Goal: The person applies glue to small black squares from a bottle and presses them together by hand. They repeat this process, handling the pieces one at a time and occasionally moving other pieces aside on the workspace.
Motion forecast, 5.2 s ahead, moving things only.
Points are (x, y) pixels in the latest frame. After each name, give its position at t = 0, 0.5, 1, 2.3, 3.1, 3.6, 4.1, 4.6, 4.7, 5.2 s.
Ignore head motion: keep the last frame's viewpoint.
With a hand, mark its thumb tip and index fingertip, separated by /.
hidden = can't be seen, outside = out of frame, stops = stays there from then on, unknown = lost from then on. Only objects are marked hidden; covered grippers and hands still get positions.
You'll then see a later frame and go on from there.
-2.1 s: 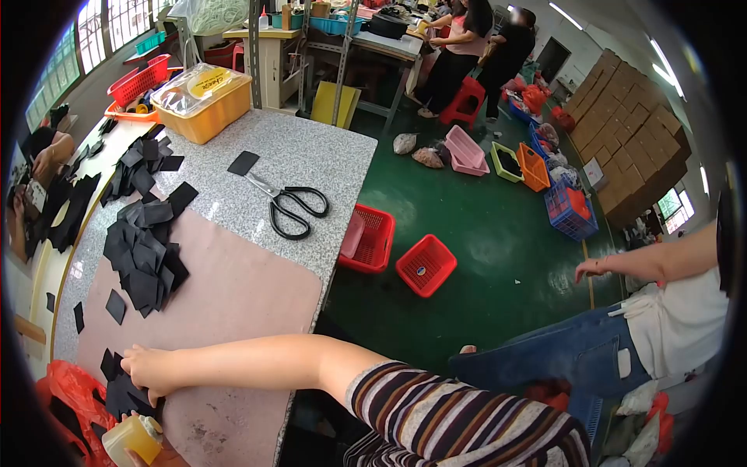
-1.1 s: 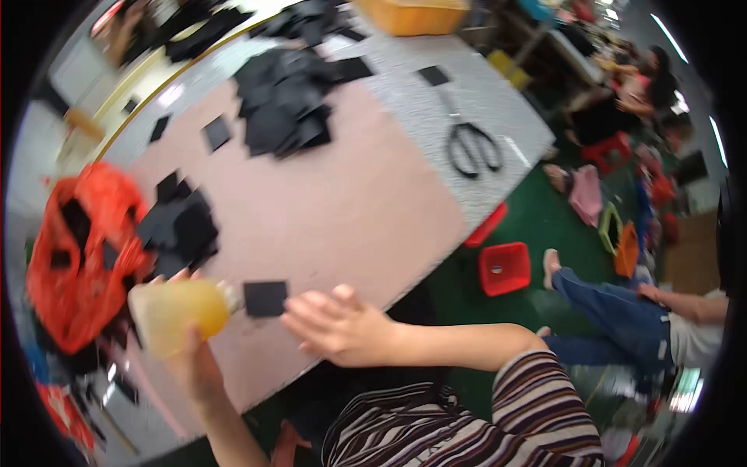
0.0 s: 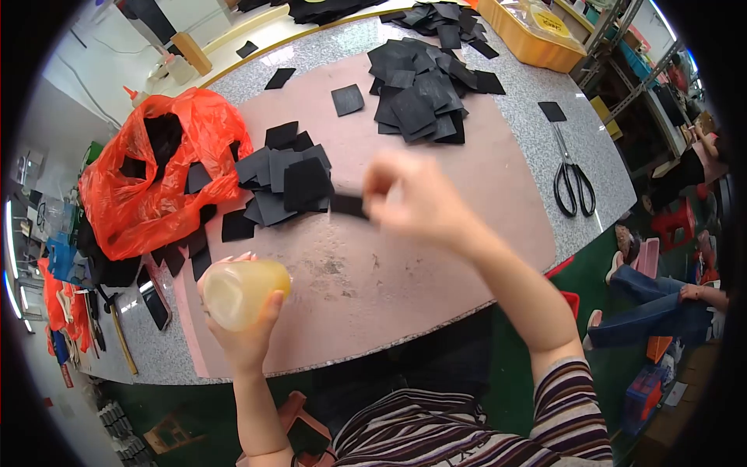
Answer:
bottle of yellow glue: (245, 292) (243, 219) (320, 260) (243, 294) (282, 252) (339, 259) (270, 280) (248, 282) (252, 281) (242, 224)
small black square: (349, 204) (389, 116) (389, 116) hidden hidden hidden hidden hidden hidden hidden
small black square: (307, 181) (320, 181) (382, 282) hidden (385, 128) stops
small black square: hidden (304, 189) (304, 189) (304, 189) (379, 276) (382, 279) (378, 280) (393, 116) stops
small black square: hidden hidden hidden hidden (302, 167) (302, 167) (302, 167) (294, 167) (295, 171) (338, 220)
left hand: (280, 292)/(229, 258) (219, 218)/(243, 196) (311, 262)/(336, 239) (269, 298)/(226, 259) (283, 259)/(278, 217) (377, 273)/(345, 235) (308, 278)/(254, 242) (278, 287)/(230, 250) (284, 287)/(235, 246) (225, 218)/(256, 197)
right hand: (379, 195)/(376, 181) (339, 199)/(331, 188) (398, 338)/(389, 310) (359, 136)/(354, 109) (398, 336)/(401, 303) (406, 327)/(405, 304) (391, 282)/(389, 260) (303, 182)/(303, 158) (294, 189)/(295, 168) (375, 232)/(366, 224)

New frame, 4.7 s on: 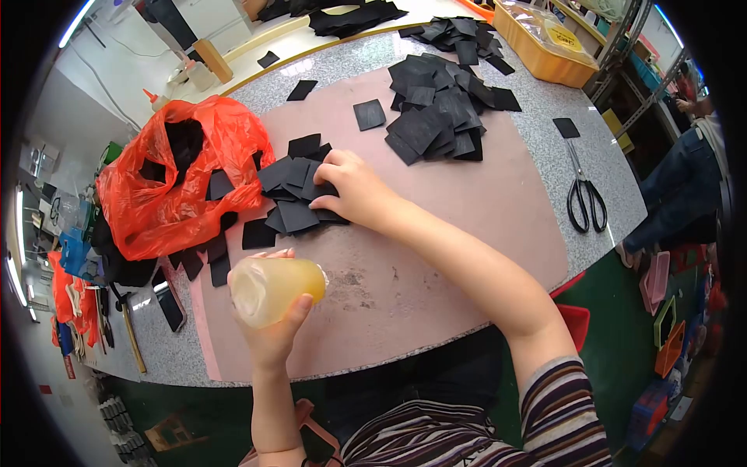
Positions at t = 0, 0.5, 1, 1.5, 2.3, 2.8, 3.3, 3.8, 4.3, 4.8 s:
bottle of yellow glue: (275, 290) (267, 233) (407, 287) (290, 277) (274, 306) (329, 280) (387, 283) (289, 288) (225, 311) (289, 268)
small black square: (319, 183) (362, 233) (377, 261) (390, 284) (428, 125) (428, 125) (428, 125) (428, 125) hidden hidden
small black square: hidden (323, 182) (323, 182) (323, 182) (363, 240) (391, 280) (389, 281) (388, 282) (437, 153) (437, 153)
small black square: hidden (338, 202) (338, 202) (338, 202) (329, 208) (318, 239) stops
left hand: (307, 296)/(259, 255) (250, 226)/(280, 208) (413, 296)/(393, 257) (327, 283)/(289, 250) (302, 312)/(254, 274) (316, 282)/(330, 252) (403, 288)/(379, 253) (323, 297)/(276, 246) (225, 319)/(207, 280) (270, 268)/(294, 247)
right hand: (317, 201)/(319, 181) (397, 246)/(389, 238) (430, 329)/(416, 301) (422, 314)/(415, 296) (331, 190)/(323, 174) (408, 303)/(409, 293) (416, 326)/(414, 306) (412, 299)/(414, 281) (370, 218)/(359, 194) (356, 251)/(356, 242)

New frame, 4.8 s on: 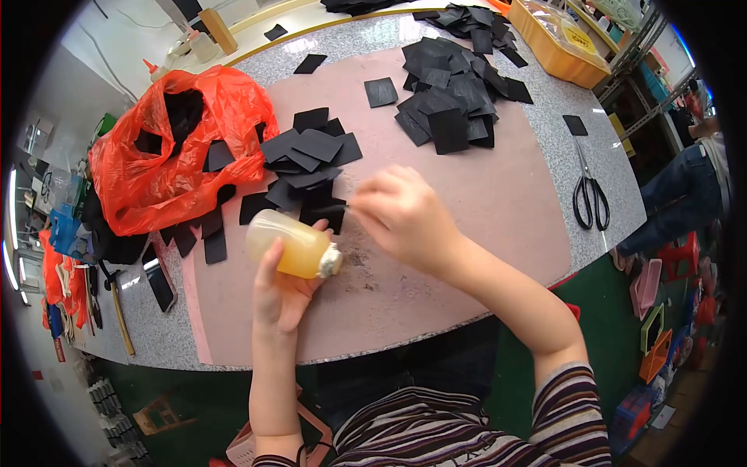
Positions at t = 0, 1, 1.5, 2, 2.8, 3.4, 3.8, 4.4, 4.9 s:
bottle of yellow glue: (292, 245) (368, 281) (252, 295) (240, 298) (396, 298) (416, 298) (338, 256) (315, 296) (309, 298)
small black square: (330, 207) (401, 281) (425, 120) (428, 126) stops
small black square: hidden (321, 143) (321, 143) (372, 222) (439, 290) (437, 292) (430, 294) (477, 147) (477, 147)
small black square: hidden hidden hidden hidden (415, 257) (415, 257) (415, 257) (395, 258) (416, 161)
left hand: (272, 245)/(297, 223) (388, 291)/(364, 247) (291, 298)/(234, 261) (270, 301)/(219, 263) (433, 318)/(402, 250) (420, 307)/(417, 260) (317, 256)/(342, 230) (287, 309)/(321, 257) (281, 314)/(309, 259)
right hand: (366, 230)/(366, 221) (421, 332)/(415, 312) (418, 137)/(415, 107) (397, 243)/(388, 224) (432, 347)/(442, 323) (444, 340)/(440, 324) (441, 292)/(441, 271) (414, 277)/(417, 269) (412, 251)/(409, 230)

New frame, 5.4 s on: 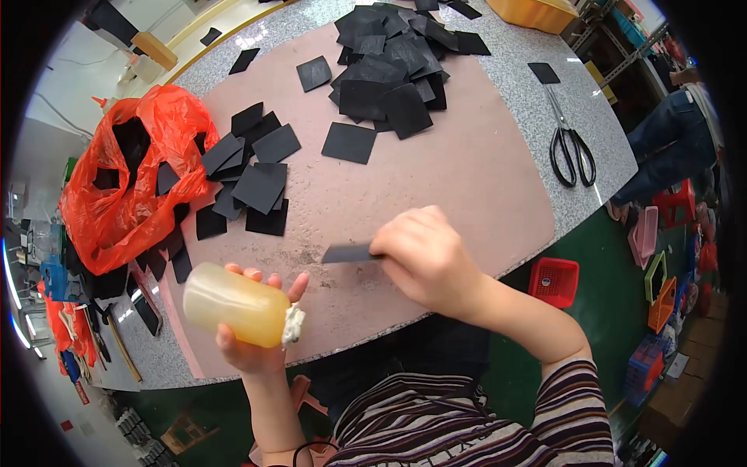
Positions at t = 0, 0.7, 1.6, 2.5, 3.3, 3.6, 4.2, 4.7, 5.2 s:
bottle of yellow glue: (240, 306) (357, 276) (236, 313) (310, 265) (302, 261) (231, 293) (221, 303) (215, 265) (257, 276)
small black square: (349, 142) (349, 142) (349, 142) (359, 250) (352, 259) (340, 266) (368, 64) stops
small black square: (350, 252) hidden (378, 74) (392, 92) stops
small black square: (259, 187) (259, 187) (259, 187) (259, 187) (259, 187) (259, 187) (250, 185) (250, 185) (357, 259)
left hand: (214, 331)/(233, 263) (376, 284)/(346, 236) (270, 319)/(211, 278) (333, 276)/(297, 223) (325, 268)/(292, 232) (266, 293)/(209, 260) (222, 314)/(200, 266) (194, 266)/(221, 225) (272, 292)/(251, 234)
right hand: (383, 269)/(380, 259) (395, 321)/(394, 297) (386, 100)/(379, 78) (376, 319)/(373, 286) (376, 310)/(374, 290) (361, 259)/(357, 240) (264, 206)/(266, 195) (265, 194)/(267, 186) (397, 311)/(381, 289)

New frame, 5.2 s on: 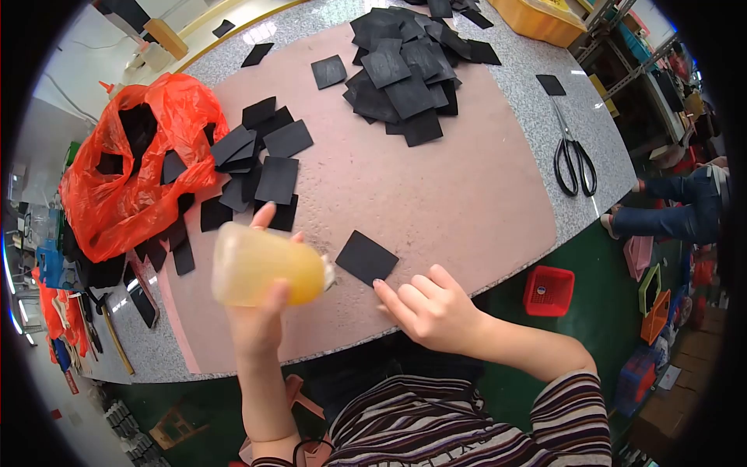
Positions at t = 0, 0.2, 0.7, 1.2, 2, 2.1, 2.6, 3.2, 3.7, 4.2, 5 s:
bottle of yellow glue: (270, 269) (391, 280) (258, 248) (217, 304) (282, 274) (281, 275) (348, 289) (286, 267) (226, 302) (220, 291) (289, 254)
small black square: (366, 257) (357, 236) (368, 259) (376, 191) (390, 71) (390, 71) (390, 71) (390, 71) hidden hidden hidden
small black square: (277, 180) (277, 180) (277, 180) (277, 180) (364, 271) (364, 271) (386, 261) (362, 270) (376, 37) (384, 70) (384, 70)
small black square: (287, 139) (287, 139) (287, 139) (287, 139) (287, 139) (287, 139) (287, 139) (287, 139) (287, 139) (340, 237) (352, 250)
left hand: (287, 285)/(265, 225) (392, 281)/(368, 238) (309, 252)/(256, 214) (232, 310)/(197, 269) (289, 288)/(263, 227) (294, 291)/(260, 228) (385, 296)/(344, 243) (321, 274)/(276, 238) (253, 304)/(206, 271) (208, 304)/(218, 258) (343, 257)/(299, 219)
right hand: (403, 310)/(389, 287) (405, 313)/(390, 286) (394, 296)/(394, 281) (356, 99)/(342, 69) (397, 320)/(388, 288) (386, 336)/(385, 288) (383, 345)/(390, 296) (384, 327)/(388, 293) (363, 80)/(363, 54) (359, 266)/(362, 257) (379, 296)/(371, 272)

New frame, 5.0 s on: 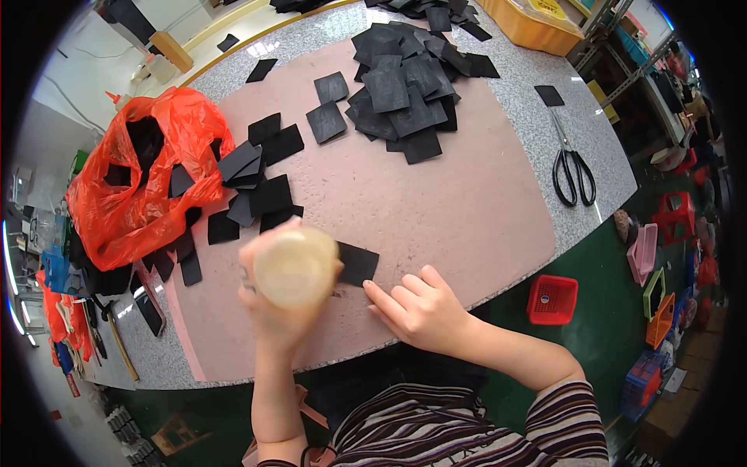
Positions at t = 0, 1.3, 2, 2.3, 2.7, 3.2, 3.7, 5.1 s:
bottle of yellow glue: (294, 269) (219, 302) (287, 255) (273, 260) (216, 319) (216, 246) (303, 295) (217, 321)
small black square: (355, 264) (381, 79) (381, 79) (381, 79) (381, 79) hidden hidden hidden
small black square: (281, 145) (328, 265) (341, 266) (338, 265) (319, 202) (378, 103) (378, 103) hidden
small black square: (270, 195) (270, 195) (270, 195) (270, 195) (270, 195) (263, 205) (354, 273) hidden
left hand: (346, 271)/(304, 235) (200, 315)/(216, 268) (329, 264)/(289, 228) (307, 272)/(262, 238) (245, 318)/(197, 284) (190, 250)/(216, 226) (285, 294)/(313, 258) (244, 320)/(198, 291)
right hand: (381, 308)/(373, 285) (345, 239)/(331, 230) (380, 315)/(363, 292) (373, 312)/(367, 299) (350, 191)/(342, 174) (286, 210)/(281, 207) (377, 307)/(372, 286) (298, 138)/(288, 105)

